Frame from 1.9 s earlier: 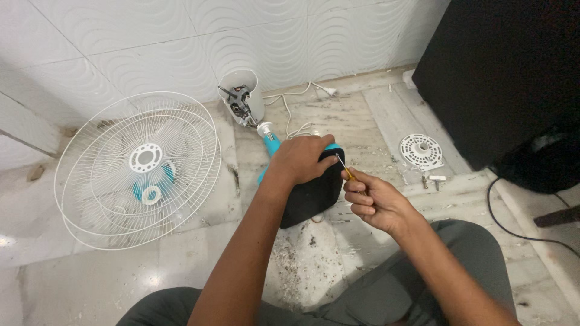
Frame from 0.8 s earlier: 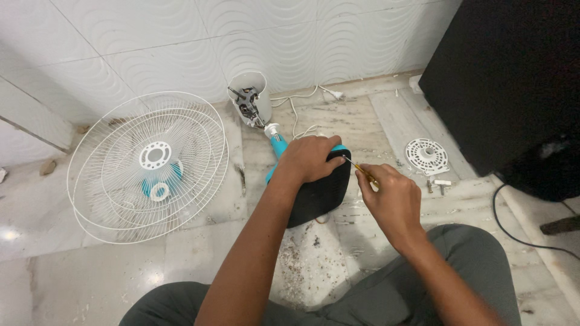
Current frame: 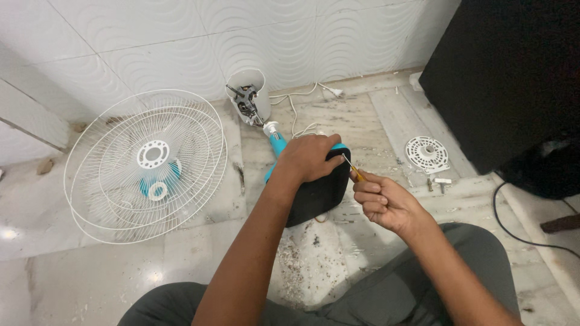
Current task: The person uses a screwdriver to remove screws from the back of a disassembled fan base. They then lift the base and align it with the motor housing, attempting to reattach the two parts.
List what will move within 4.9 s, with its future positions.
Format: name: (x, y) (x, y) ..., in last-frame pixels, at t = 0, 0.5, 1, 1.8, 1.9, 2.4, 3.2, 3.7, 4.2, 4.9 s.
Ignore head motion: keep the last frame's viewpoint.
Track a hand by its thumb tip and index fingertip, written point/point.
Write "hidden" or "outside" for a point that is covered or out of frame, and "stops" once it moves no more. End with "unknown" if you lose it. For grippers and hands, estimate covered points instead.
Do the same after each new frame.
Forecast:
right hand: (362, 171)/(355, 173) (356, 177)/(361, 169) (356, 171)/(357, 170) (354, 183)/(356, 173) (358, 178)/(361, 168) (352, 173)/(354, 166) (354, 170)/(348, 171) (355, 174)/(353, 170) stops

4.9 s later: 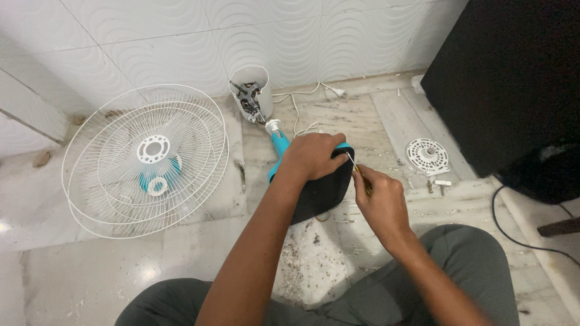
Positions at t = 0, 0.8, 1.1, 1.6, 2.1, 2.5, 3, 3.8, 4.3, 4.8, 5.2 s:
yellow-handled screwdriver: (358, 170) (356, 169) (354, 163) (354, 165) (359, 169) (357, 166) (373, 198) (369, 207) (401, 172) (409, 157) (410, 155)
left hand: (346, 158)/(336, 148) (340, 166)/(334, 148) (341, 166)/(334, 148) (339, 165)/(335, 145) (339, 165)/(334, 146) (340, 164)/(333, 146) (346, 163)/(334, 147) (346, 157)/(338, 144) (344, 156)/(333, 144) (337, 171)/(320, 145) (337, 173)/(320, 149)
right hand: (356, 174)/(359, 167) (354, 173)/(359, 166) (365, 176)/(367, 176) (354, 162)/(347, 177) (357, 161)/(356, 169) (360, 162)/(359, 167) (364, 208)/(372, 214) (359, 214)/(366, 208) (398, 178)/(402, 175) (406, 165)/(408, 162) (402, 166)/(410, 166)

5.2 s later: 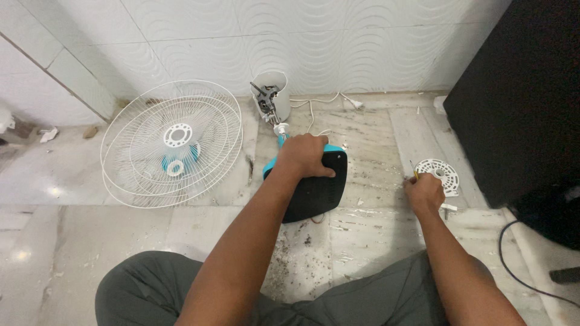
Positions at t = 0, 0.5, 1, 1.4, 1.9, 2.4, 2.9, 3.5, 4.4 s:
yellow-handled screwdriver: (416, 173) (413, 176) (414, 175) (404, 179) (375, 189) (354, 193) (355, 192) (342, 195) (299, 185)
turquoise fan body with black base and motor: (311, 181) (311, 180) (312, 181) (310, 179) (312, 178) (313, 177) (314, 175) (301, 168) (299, 164)
small metal screw: hidden hidden hidden (386, 181) (354, 179) (334, 179) (336, 180) (321, 183) (278, 171)
left hand: (330, 177)/(318, 152) (331, 177)/(321, 145) (330, 177)/(331, 121) (331, 174)/(330, 127) (333, 172)/(331, 120) (335, 170)/(327, 134) (338, 164)/(319, 125) (297, 171)/(292, 163) (289, 173)/(289, 148)
right hand: (406, 182)/(414, 184) (405, 185)/(410, 184) (403, 184)/(408, 182) (387, 181)/(393, 180) (357, 180)/(360, 177) (337, 183)/(339, 178) (338, 182)/(338, 177) (323, 185)/(325, 181) (281, 173)/(280, 167)

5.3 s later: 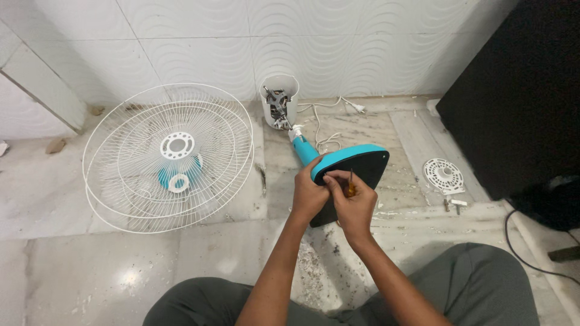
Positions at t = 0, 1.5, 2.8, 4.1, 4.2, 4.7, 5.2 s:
yellow-handled screwdriver: (351, 187) (359, 198) (346, 188) (344, 194) (344, 192) (350, 194) (343, 191)
turquoise fan body with black base and motor: (340, 168) (353, 166) stops
left hand: (335, 177)/(331, 156) (332, 175)/(328, 169) (332, 174)/(330, 169) (330, 174)/(329, 167) (331, 174)/(329, 167) (330, 174)/(330, 168) (335, 173)/(327, 157)
right hand: (328, 177)/(329, 174) (356, 205)/(357, 189) (354, 195)/(349, 192) (350, 190)/(337, 200) (353, 189)/(339, 197) (344, 196)/(349, 194) (351, 188)/(339, 201)

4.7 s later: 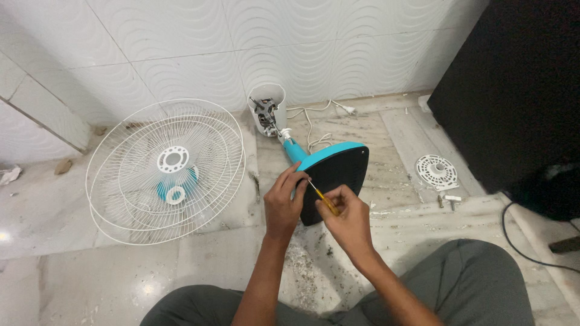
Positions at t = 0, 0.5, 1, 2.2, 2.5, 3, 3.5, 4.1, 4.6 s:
yellow-handled screwdriver: (324, 198) (320, 196) (317, 192) (322, 200) (314, 192) (316, 195) (312, 193) (314, 194) (319, 201)
left hand: (305, 180)/(304, 174) (309, 179)/(300, 164) (306, 178)/(298, 164) (306, 180)/(296, 163) stops
right hand: (318, 201)/(324, 198) (327, 192)/(315, 205) (318, 199)/(322, 199) (321, 192)/(318, 202) (312, 200)/(318, 197) (320, 194)/(314, 196) (309, 202)/(317, 197) (318, 189)/(311, 198) (310, 197)/(316, 198)

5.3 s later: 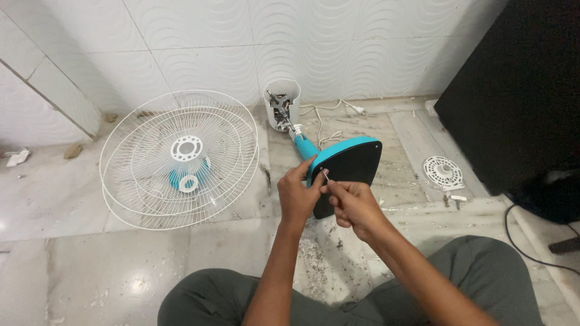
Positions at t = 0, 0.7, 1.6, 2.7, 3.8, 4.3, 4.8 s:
yellow-handled screwdriver: (330, 183) (338, 181) (333, 185) (338, 173) (339, 172) (337, 173) (345, 178)
right hand: (331, 184)/(324, 193) (336, 188)/(340, 179) (331, 186)/(333, 182) (346, 182)/(340, 174) (347, 182)/(341, 173) (341, 182)/(342, 176) (338, 175)/(341, 173)

